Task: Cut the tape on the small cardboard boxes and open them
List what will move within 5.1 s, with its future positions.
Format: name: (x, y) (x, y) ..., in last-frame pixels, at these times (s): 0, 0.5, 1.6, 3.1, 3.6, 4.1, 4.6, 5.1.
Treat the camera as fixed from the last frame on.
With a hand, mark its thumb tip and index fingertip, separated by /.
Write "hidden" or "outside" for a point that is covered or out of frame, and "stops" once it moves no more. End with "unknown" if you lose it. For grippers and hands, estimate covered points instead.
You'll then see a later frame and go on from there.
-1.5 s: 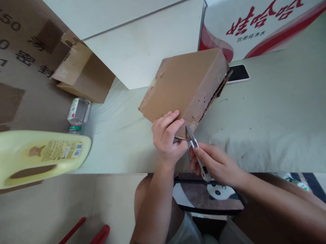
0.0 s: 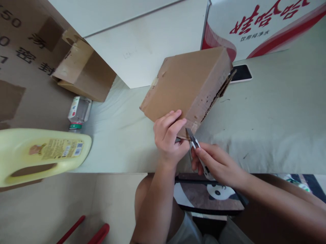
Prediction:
white utility knife: (199, 154) (201, 151) (199, 155) (199, 153) (201, 148) (201, 151) (202, 145) (204, 140)
right hand: (191, 149)/(195, 164) (193, 145)/(196, 160) (190, 149)/(194, 166) (192, 149)/(195, 166) (194, 143)/(197, 158) (192, 144)/(195, 158) (195, 142)/(197, 156) (196, 137)/(199, 149)

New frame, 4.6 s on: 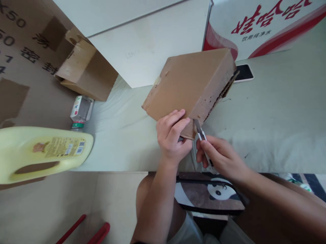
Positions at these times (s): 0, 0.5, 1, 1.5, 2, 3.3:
small brown cardboard box: (190, 90) (188, 89) (187, 87) (184, 84) (185, 84) (187, 87)
white utility knife: (204, 143) (206, 139) (211, 136) (208, 137) (207, 148) (204, 155)
left hand: (184, 129)/(190, 121) (181, 130)/(187, 121) (179, 130)/(182, 120) (176, 131)/(176, 120) (177, 131)/(178, 119) (178, 130)/(181, 120)
right hand: (196, 140)/(199, 154) (198, 135)/(201, 148) (201, 130)/(204, 142) (201, 133)/(202, 145) (197, 139)/(199, 151) (195, 147)/(198, 163)

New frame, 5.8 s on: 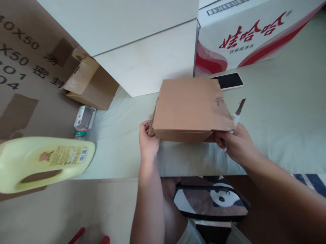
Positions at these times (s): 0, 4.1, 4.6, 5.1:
white utility knife: (236, 122) (224, 129) stops
small brown cardboard box: (92, 84) (92, 84) (92, 84) (98, 92)
left hand: (162, 130)/(155, 124) (125, 127)/(129, 124) (103, 142)/(102, 141) (98, 150)/(102, 149)
right hand: (211, 130)/(219, 137) (295, 37)/(316, 29) (95, 116)/(84, 110) (94, 107)/(92, 93)

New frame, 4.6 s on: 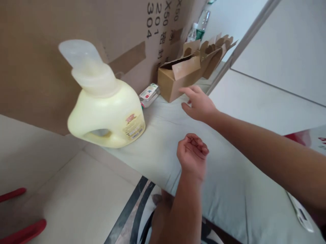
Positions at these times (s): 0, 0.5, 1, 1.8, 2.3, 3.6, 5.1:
white utility knife: (301, 211) (301, 211) (301, 211) (301, 211) (301, 211) (294, 195) outside
small brown cardboard box: (178, 78) (181, 83) (296, 210) (287, 204) (260, 153) (276, 179) hidden
left hand: (188, 138)/(195, 139) (171, 139)/(176, 142) (235, 157)/(246, 146) (270, 160)/(271, 159) (259, 153)/(245, 151) (276, 169)/(261, 150) unknown
right hand: (184, 105)/(177, 92) (183, 95)/(189, 83) outside outside outside (295, 205)/(291, 193) outside

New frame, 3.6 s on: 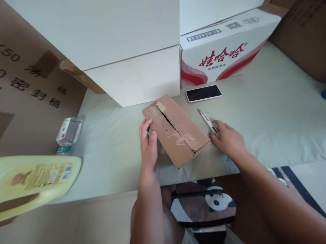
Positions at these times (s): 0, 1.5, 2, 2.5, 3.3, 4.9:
white utility knife: (210, 125) (221, 175) (227, 187) hidden hidden hidden
small brown cardboard box: (175, 131) hidden (180, 135) (168, 132) (180, 133) (171, 136)
right hand: (212, 132)/(212, 123) (215, 170)/(209, 171) (217, 184)/(205, 180) unknown

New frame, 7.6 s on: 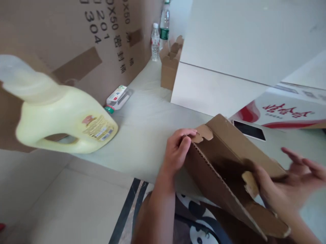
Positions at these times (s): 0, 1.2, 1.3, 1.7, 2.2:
small brown cardboard box: (234, 176) (266, 147) (257, 155) (230, 168) (221, 164)
right hand: (254, 168)/(298, 160) (303, 203)/(309, 178) (305, 193)/(297, 178) (278, 188)/(271, 180) (260, 162)/(248, 155)

